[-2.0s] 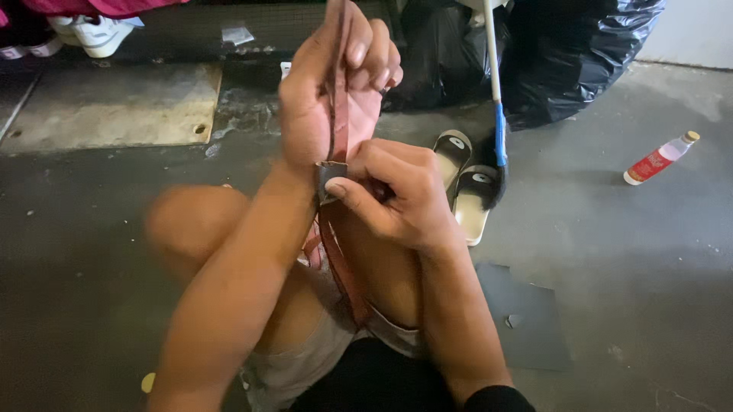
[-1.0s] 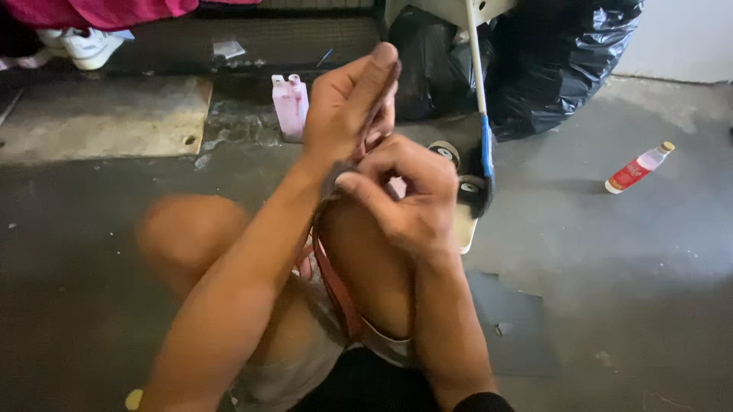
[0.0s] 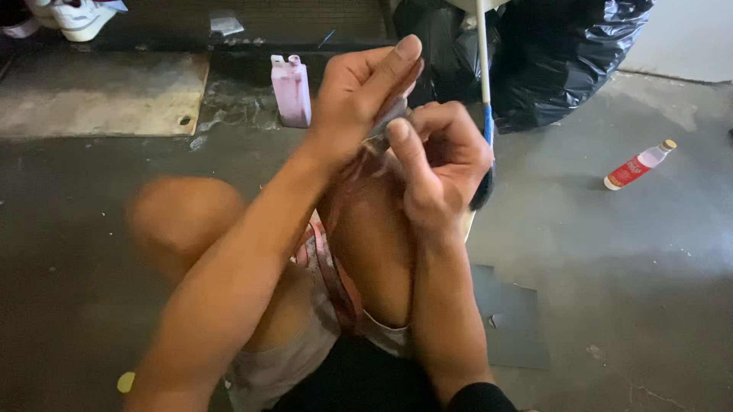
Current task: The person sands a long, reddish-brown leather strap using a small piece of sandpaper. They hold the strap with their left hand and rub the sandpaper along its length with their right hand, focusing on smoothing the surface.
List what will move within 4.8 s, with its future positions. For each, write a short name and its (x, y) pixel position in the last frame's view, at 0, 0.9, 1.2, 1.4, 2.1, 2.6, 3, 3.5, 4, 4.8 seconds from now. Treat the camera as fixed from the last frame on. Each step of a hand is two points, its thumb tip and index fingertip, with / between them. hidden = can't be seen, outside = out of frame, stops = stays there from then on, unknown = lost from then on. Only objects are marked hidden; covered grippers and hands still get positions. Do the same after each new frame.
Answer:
reddish-brown leather strap: (344, 183) (338, 187) (329, 197) (333, 193) (321, 204) (325, 200) (324, 200) (328, 196) (336, 193) (349, 191)
small folded gray sandpaper piece: (387, 126) (368, 151) (351, 169) (356, 164) (347, 175) (353, 168) (346, 172) (360, 161) (376, 151) (390, 145)
left hand: (416, 44)/(373, 96) (411, 44)/(378, 100) (413, 46)/(376, 107) (409, 47)/(382, 107) (411, 48)/(379, 109) (413, 51)/(385, 110) (412, 51)/(386, 110) (409, 48)/(379, 109) (423, 60)/(389, 116) (433, 71)/(404, 125)
right hand: (398, 120)/(408, 140) (377, 140)/(399, 164) (369, 148)/(390, 165) (364, 157)/(386, 169) (349, 171)/(373, 183) (358, 167)/(377, 174) (353, 168)/(374, 176) (362, 157)/(386, 169) (381, 150)/(400, 167) (394, 142)/(413, 171)

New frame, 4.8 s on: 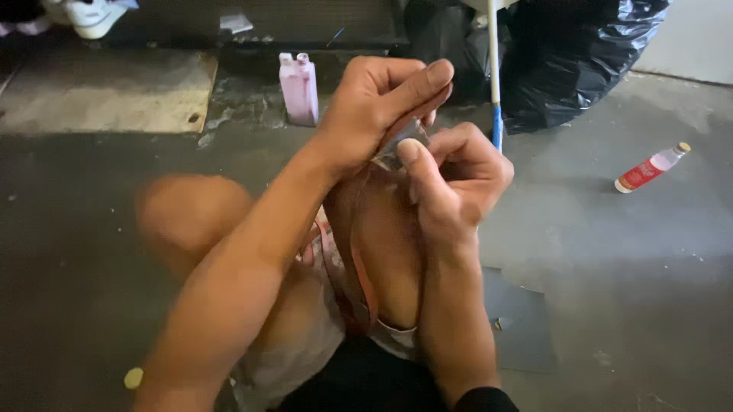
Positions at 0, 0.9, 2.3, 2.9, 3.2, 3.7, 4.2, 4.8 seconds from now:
reddish-brown leather strap: (360, 189) (366, 187) (322, 204) (331, 197) (325, 207) (322, 213) (337, 196) (352, 191)
small folded gray sandpaper piece: (402, 143) (456, 126) (347, 163) (366, 136) (346, 167) (337, 173) (363, 142) (473, 98)
left hand: (449, 67)/(417, 122) (445, 64)/(399, 117) (371, 11)/(371, 86) (401, 30)/(380, 102) (397, 30)/(382, 103) (396, 35)/(384, 105) stops
right hand: (406, 139)/(425, 169) (481, 120)/(473, 150) (354, 158)/(379, 173) (372, 133)/(401, 159) (350, 163)/(375, 179) (341, 171)/(366, 182) (366, 144)/(387, 155) (488, 99)/(473, 126)

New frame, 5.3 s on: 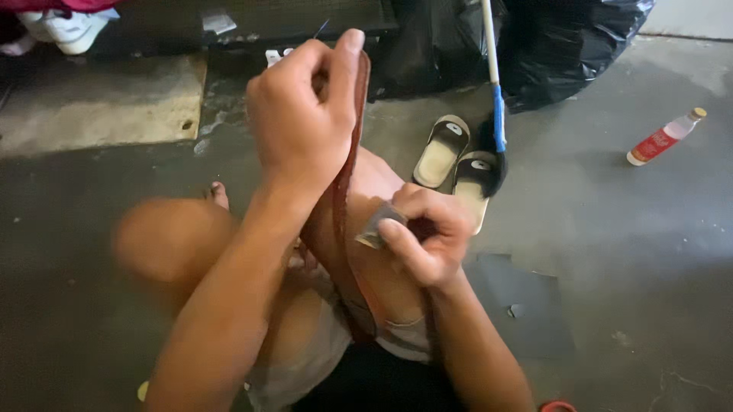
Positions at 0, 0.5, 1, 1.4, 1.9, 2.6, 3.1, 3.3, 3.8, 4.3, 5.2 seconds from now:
reddish-brown leather strap: (342, 189) (337, 216) (341, 222) (338, 224) (339, 213) (384, 197) (381, 194) (379, 195) (344, 175) (344, 179) (362, 192)
small folded gray sandpaper piece: (380, 225) (372, 218) (377, 214) (379, 219) (370, 231) (420, 210) (419, 176) (451, 182) (523, 259) (467, 304) (426, 173)
left hand: (352, 36)/(329, 101) (374, 53)/(344, 82) (407, 49)/(366, 98) (403, 49)/(366, 95) (403, 90)/(389, 85) (378, 225)/(404, 165) (376, 225)/(381, 154) (373, 222)/(377, 155) (333, 201)/(333, 133) (346, 209)/(334, 132) (370, 212)/(358, 146)
right hand: (384, 224)/(395, 231) (369, 220)/(385, 225) (374, 215)/(396, 220) (379, 219)/(394, 227) (366, 229)/(388, 234) (431, 212)/(426, 220) (430, 177)/(428, 190) (466, 178)/(462, 196) (517, 257)/(508, 260) (466, 290)/(460, 298) (439, 165)/(437, 182)

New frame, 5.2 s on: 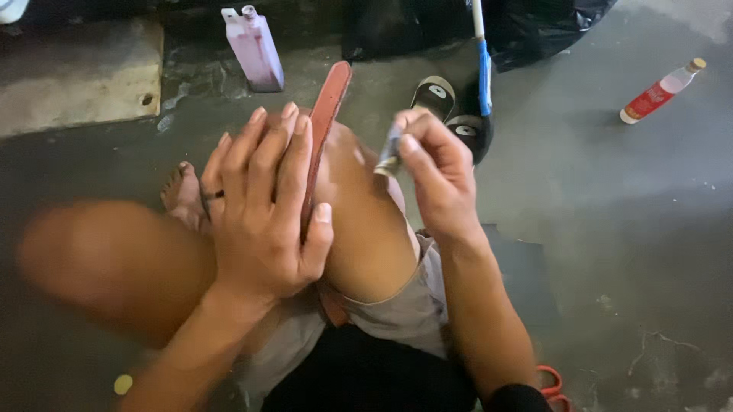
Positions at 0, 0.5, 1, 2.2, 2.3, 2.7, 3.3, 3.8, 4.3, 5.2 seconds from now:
reddish-brown leather strap: (312, 177) (306, 186) (293, 174) (273, 174) (256, 163) (267, 168) (264, 183) (249, 186) (251, 182) (260, 174)
small folded gray sandpaper piece: (391, 150) (314, 139) (320, 124) (305, 144) (284, 152) (289, 145) (274, 131) (240, 128) (253, 133) (321, 104)
left hand: (322, 201)/(303, 122) (343, 234)/(292, 154) (287, 236)/(272, 158) (269, 193)/(246, 139) (245, 172)/(250, 132) (250, 135)/(258, 169) (238, 115)/(237, 154) (231, 115)/(250, 146) (235, 120)/(250, 160) (242, 104)/(251, 147)
right hand: (405, 140)/(405, 159) (320, 125)/(321, 126) (343, 131)/(323, 121) (334, 144)/(312, 128) (307, 156)/(296, 144) (306, 149)/(301, 151) (290, 147)/(287, 145) (281, 148)/(249, 138) (306, 159)/(261, 147) (344, 130)/(337, 121)

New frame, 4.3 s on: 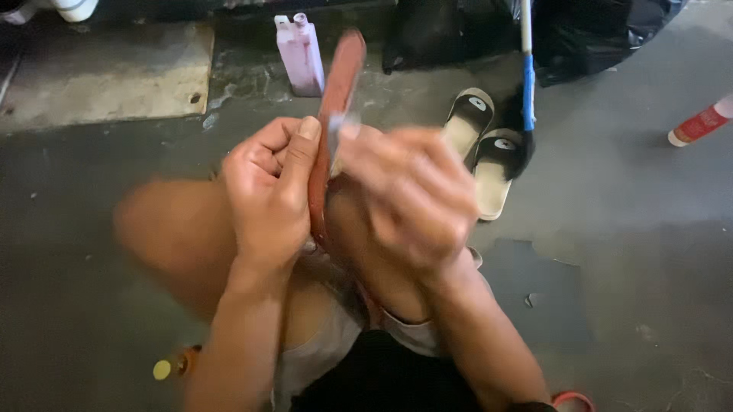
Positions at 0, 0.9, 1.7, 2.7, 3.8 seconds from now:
reddish-brown leather strap: (318, 183) (331, 176) (351, 184) (338, 185) (320, 193)
small folded gray sandpaper piece: (338, 137) (405, 114) (418, 82) (353, 146) (328, 142)
left hand: (311, 123)/(319, 161) (324, 109)/(325, 150) (341, 110)/(322, 154) (319, 103)/(310, 155) (322, 101)/(320, 149)
right hand: (385, 166)/(342, 151) (425, 140)/(420, 131) (433, 100)/(433, 83) (381, 173)/(358, 156) (403, 139)/(394, 120)

